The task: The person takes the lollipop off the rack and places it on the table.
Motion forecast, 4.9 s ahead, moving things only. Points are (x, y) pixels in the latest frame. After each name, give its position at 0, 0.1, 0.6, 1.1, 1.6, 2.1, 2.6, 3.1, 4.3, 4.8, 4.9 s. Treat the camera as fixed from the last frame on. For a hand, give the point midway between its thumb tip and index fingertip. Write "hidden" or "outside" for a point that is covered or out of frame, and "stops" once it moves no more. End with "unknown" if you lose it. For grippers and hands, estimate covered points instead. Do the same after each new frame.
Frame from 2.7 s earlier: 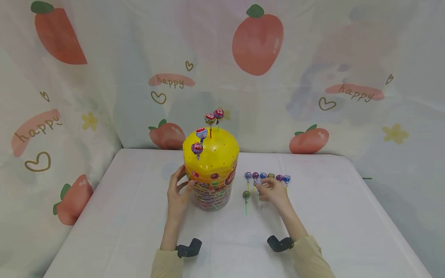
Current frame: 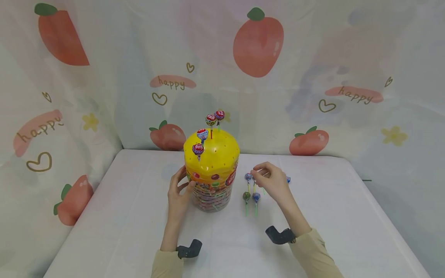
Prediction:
purple lollipop with yellow stick: (198, 151) (198, 151) (198, 151) (198, 151) (198, 151) (198, 150) (197, 150) (198, 149) (233, 153) (242, 161) (245, 163)
right hand: (260, 171) (258, 169) (250, 159) (234, 154) (216, 154) (208, 151) (206, 149) (207, 149) (242, 152) (252, 160) (254, 161)

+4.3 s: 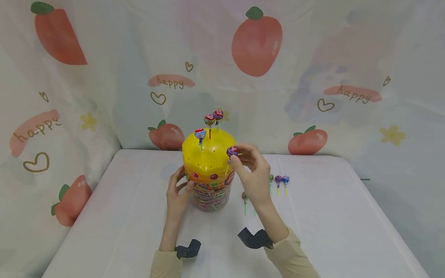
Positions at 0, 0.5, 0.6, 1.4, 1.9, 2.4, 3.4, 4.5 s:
purple lollipop with yellow stick: (232, 153) (241, 161) (244, 162) (260, 175) (264, 183) (265, 191) (263, 198) (262, 198)
right hand: (241, 151) (251, 159) (253, 161) (267, 173) (271, 180) (273, 188) (273, 194) (274, 174)

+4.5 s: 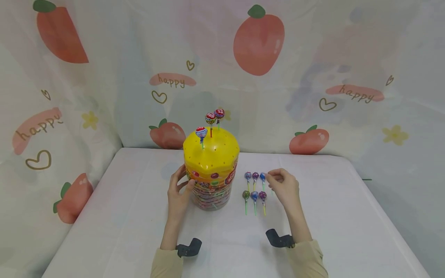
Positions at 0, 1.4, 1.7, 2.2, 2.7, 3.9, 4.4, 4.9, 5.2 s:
blue and red lollipop: (202, 134) (202, 134) (202, 134) (202, 134) (202, 134) (220, 131) (238, 147) (255, 165) (264, 175)
right hand: (275, 174) (248, 144) (234, 141) (214, 138) (211, 134) (230, 129) (248, 145) (264, 163) (273, 171)

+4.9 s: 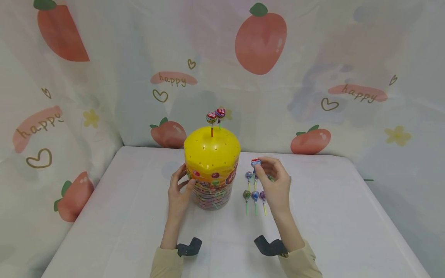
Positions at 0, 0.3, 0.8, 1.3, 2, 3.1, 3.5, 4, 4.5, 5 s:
blue and red lollipop: (256, 164) (265, 175) (273, 184) (274, 191) (273, 197) stops
right hand: (265, 163) (275, 172) (282, 180) (283, 187) (282, 193) (286, 186) (281, 181) (268, 172) (252, 156) (236, 135)

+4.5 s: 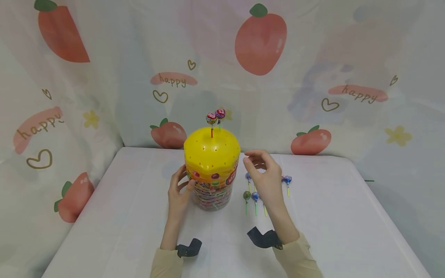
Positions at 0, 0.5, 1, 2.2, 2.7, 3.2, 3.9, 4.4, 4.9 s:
green lollipop with red stick: (211, 120) (211, 120) (211, 120) (216, 114) (234, 127) (249, 152) (268, 171) (278, 181) (285, 186)
right hand: (252, 156) (236, 136) (223, 124) (225, 113) (243, 125) (259, 148) (276, 168) (288, 176) (294, 181)

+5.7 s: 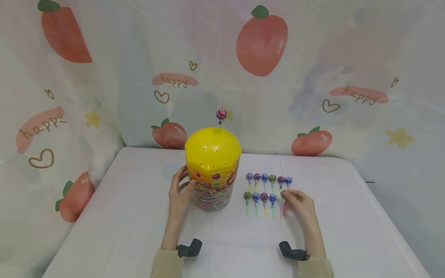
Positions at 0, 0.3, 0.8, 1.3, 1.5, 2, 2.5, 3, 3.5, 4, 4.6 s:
right hand: (293, 191) (292, 194) (291, 196) (292, 196) (295, 196) (298, 188) (285, 179) (262, 163) (248, 140) (239, 124) (230, 114)

